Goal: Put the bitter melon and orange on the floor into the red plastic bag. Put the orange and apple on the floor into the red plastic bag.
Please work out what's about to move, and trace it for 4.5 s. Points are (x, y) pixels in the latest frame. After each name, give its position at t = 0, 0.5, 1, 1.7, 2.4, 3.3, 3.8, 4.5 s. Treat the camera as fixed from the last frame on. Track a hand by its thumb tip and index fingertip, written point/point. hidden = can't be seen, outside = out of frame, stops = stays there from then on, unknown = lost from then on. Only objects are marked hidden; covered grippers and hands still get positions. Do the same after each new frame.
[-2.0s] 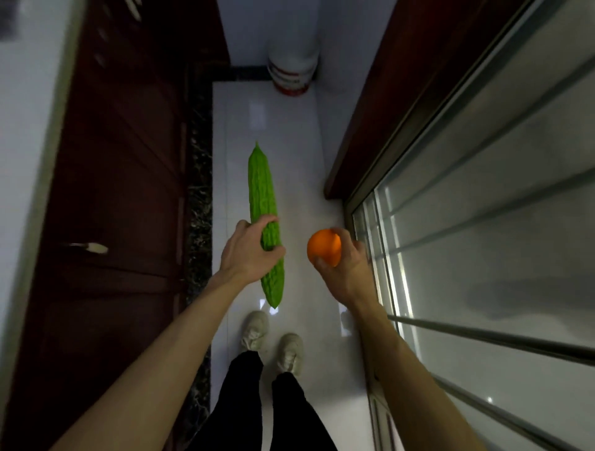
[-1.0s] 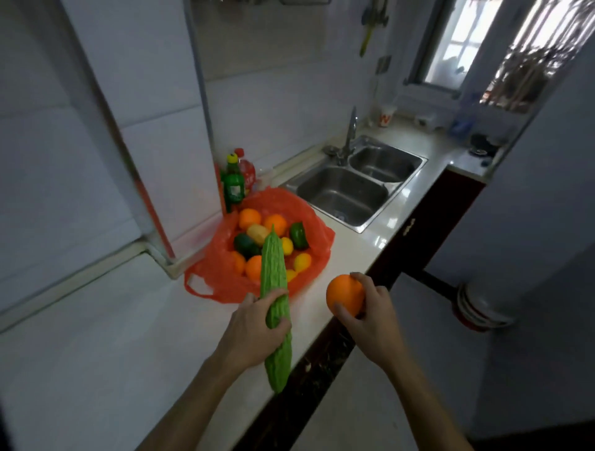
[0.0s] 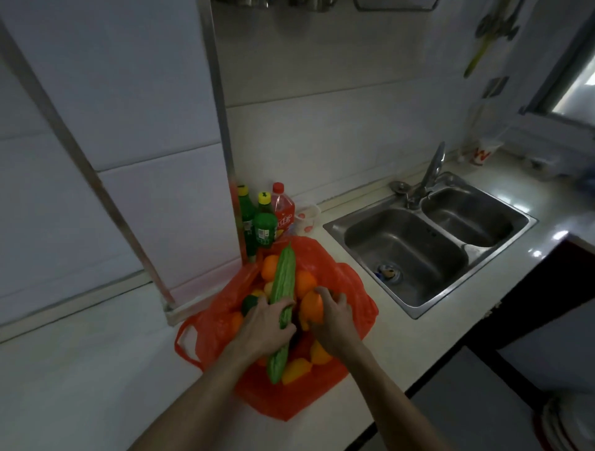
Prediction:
green bitter melon: (282, 313) (295, 315) stops
orange: (313, 306) (323, 317) stops
left hand: (295, 321)/(296, 295) (286, 322)/(285, 306) (264, 449)/(278, 419) outside outside outside outside outside
right hand: (307, 317)/(315, 283) (317, 319)/(328, 291) outside outside outside outside outside outside

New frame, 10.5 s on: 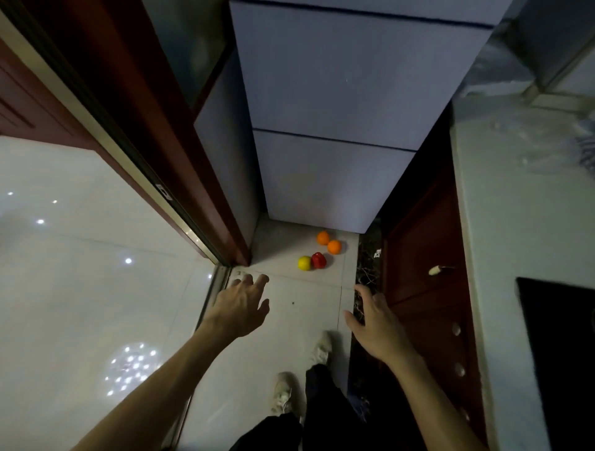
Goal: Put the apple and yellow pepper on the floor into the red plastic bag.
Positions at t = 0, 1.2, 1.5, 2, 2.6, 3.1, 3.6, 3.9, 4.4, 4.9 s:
yellow apple: (305, 263) (305, 263) (305, 262) (301, 254) (299, 213) (382, 231) outside outside hidden hidden
red bell pepper: (319, 260) (319, 260) (317, 260) (324, 257) (339, 236) (426, 287) outside hidden hidden hidden
left hand: (271, 299)/(266, 275) (304, 262)/(300, 250) (310, 266)/(306, 253) (307, 258)/(302, 245) (303, 220)/(305, 201) (379, 248)/(402, 221) outside unknown
right hand: (344, 309)/(353, 285) (323, 264)/(325, 252) (313, 263)/(317, 251) (321, 259)/(326, 247) (329, 236)/(345, 223) (414, 289)/(457, 280) outside unknown

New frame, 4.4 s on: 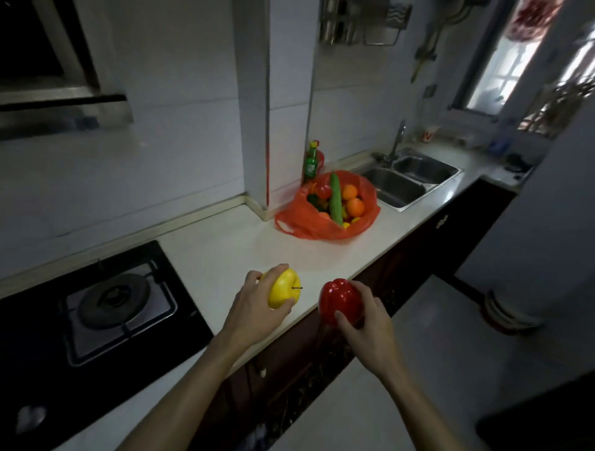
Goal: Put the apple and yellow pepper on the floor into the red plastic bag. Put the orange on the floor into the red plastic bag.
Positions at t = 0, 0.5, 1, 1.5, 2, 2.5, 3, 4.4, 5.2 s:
yellow apple: (282, 287) (312, 238) (340, 206) (328, 196) (323, 197) (322, 199) (322, 199) hidden hidden
red bell pepper: (341, 302) (363, 253) (390, 214) (359, 196) (352, 205) (353, 210) (353, 210) hidden hidden
left hand: (293, 300)/(287, 263) (320, 247)/(318, 219) (347, 212)/(342, 194) (336, 200)/(329, 187) (331, 202)/(327, 189) (331, 193)/(324, 181) (322, 245)/(306, 235) outside unknown
right hand: (336, 312)/(349, 279) (357, 259)/(373, 237) (386, 220)/(396, 202) (357, 199)/(361, 186) (351, 206)/(354, 194) (360, 191)/(360, 184) (349, 229)/(341, 222) outside outside

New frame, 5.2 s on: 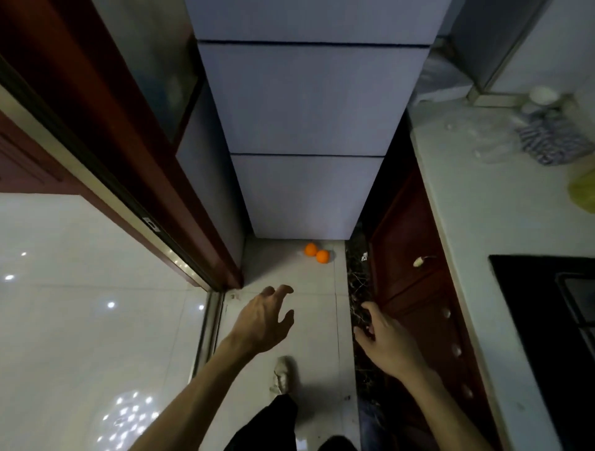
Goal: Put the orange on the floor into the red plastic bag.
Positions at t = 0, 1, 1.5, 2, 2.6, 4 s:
orange: (311, 249) (311, 249) (311, 249) (310, 250) (299, 215) outside
orange: (323, 256) (323, 256) (323, 256) (323, 257) (331, 233) outside
left hand: (296, 309)/(293, 285) (312, 245)/(311, 236) (313, 255)/(313, 242) (310, 256)/(312, 246) (297, 223)/(302, 209) outside
right hand: (354, 324)/(362, 299) (328, 259)/(336, 254) (319, 258)/(328, 249) (320, 260)/(326, 251) (324, 237)/(337, 225) unknown

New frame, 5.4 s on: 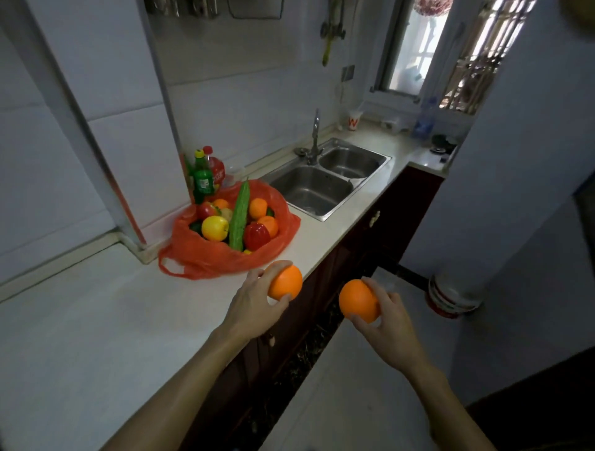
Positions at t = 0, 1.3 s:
orange: (284, 282) (228, 194)
orange: (359, 300) (253, 198)
left hand: (290, 294)/(290, 260) (233, 199)/(227, 183)
right hand: (349, 311)/(364, 275) (250, 204)/(250, 185)

